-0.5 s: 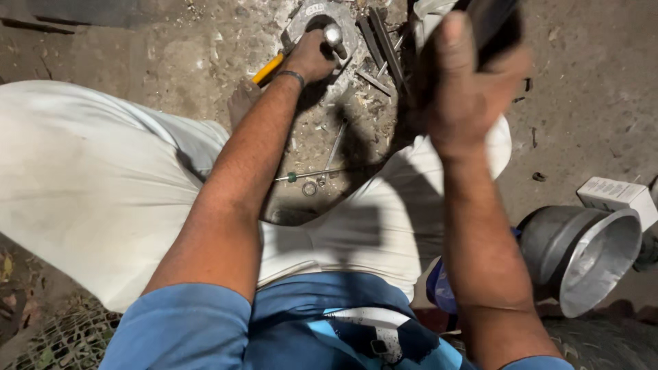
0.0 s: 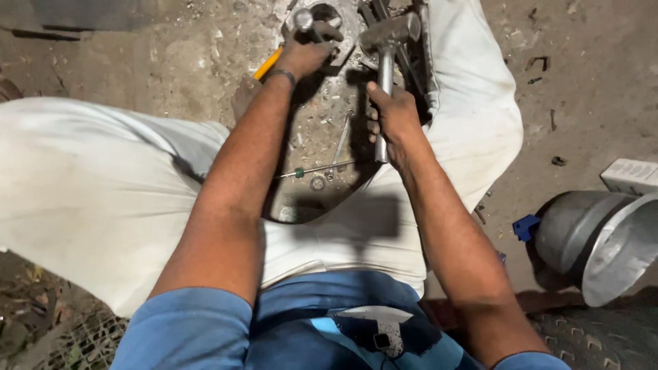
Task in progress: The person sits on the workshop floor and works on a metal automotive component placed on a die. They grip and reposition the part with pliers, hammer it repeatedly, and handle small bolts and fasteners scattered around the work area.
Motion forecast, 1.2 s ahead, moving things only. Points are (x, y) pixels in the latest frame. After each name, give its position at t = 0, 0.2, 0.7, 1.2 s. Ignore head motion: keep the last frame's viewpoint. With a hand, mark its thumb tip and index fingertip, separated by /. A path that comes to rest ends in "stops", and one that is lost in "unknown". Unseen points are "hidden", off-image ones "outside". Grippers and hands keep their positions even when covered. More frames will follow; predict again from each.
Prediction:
steel-handled sledge hammer: (388, 60) (408, 43) (355, 33) (493, 78)
steel punch: (306, 25) (315, 22) (326, 34) (307, 41)
left hand: (338, 44)/(346, 36) (336, 44)/(345, 38) (342, 45)/(342, 35) (331, 39)/(309, 43)
right hand: (369, 87)/(373, 101) (386, 76)/(383, 75) (357, 72)/(376, 72) (466, 96)/(472, 95)

